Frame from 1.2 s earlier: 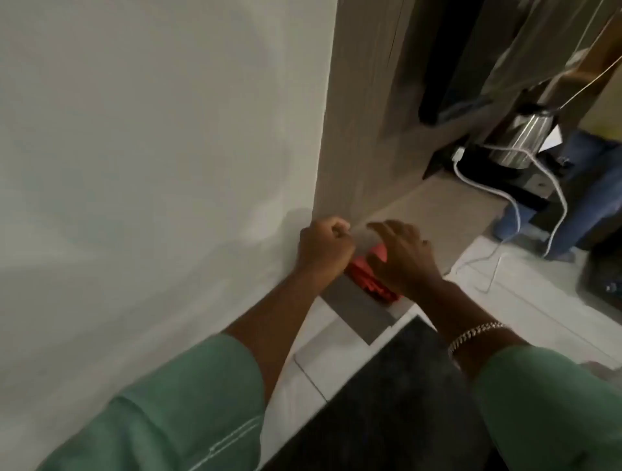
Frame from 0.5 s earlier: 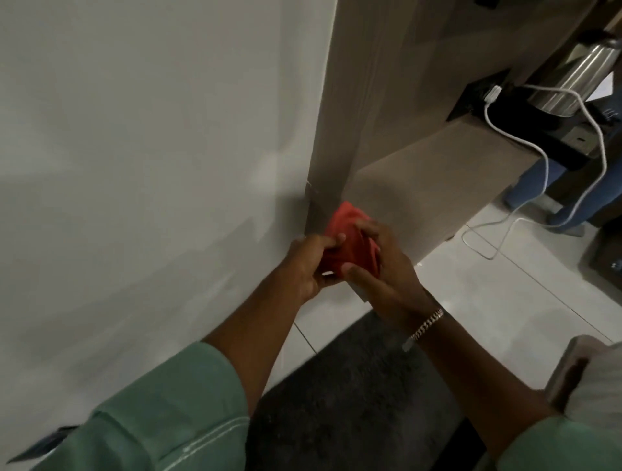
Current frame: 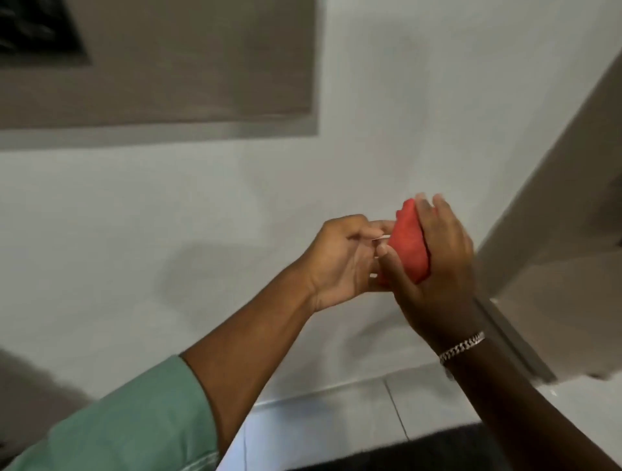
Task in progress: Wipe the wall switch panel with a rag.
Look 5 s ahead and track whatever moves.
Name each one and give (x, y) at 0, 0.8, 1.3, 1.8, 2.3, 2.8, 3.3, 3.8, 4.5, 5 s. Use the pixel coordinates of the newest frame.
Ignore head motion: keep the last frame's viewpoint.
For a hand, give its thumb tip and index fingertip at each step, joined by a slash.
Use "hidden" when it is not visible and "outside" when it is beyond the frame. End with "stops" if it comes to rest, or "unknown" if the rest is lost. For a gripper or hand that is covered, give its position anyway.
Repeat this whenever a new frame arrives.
red folded rag: (407, 243) outside outside outside outside outside (30, 34) (81, 51) outside outside
right hand: (385, 247)/(417, 197) outside outside outside outside outside outside (50, 32)/outside outside outside

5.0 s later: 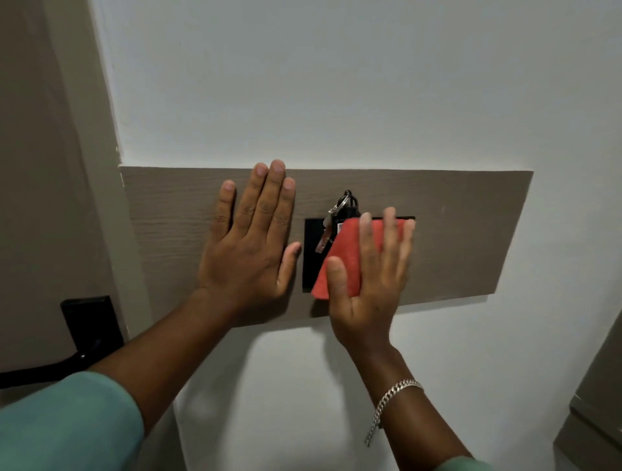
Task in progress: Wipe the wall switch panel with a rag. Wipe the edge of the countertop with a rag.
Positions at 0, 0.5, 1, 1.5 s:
red folded rag: (353, 256) (383, 271) (515, 328) outside
left hand: (294, 238)/(282, 177) (378, 293)/(362, 281) (514, 320)/(499, 309) outside
right hand: (340, 256)/(373, 215) (363, 287)/(403, 225) (523, 338)/(517, 315) outside

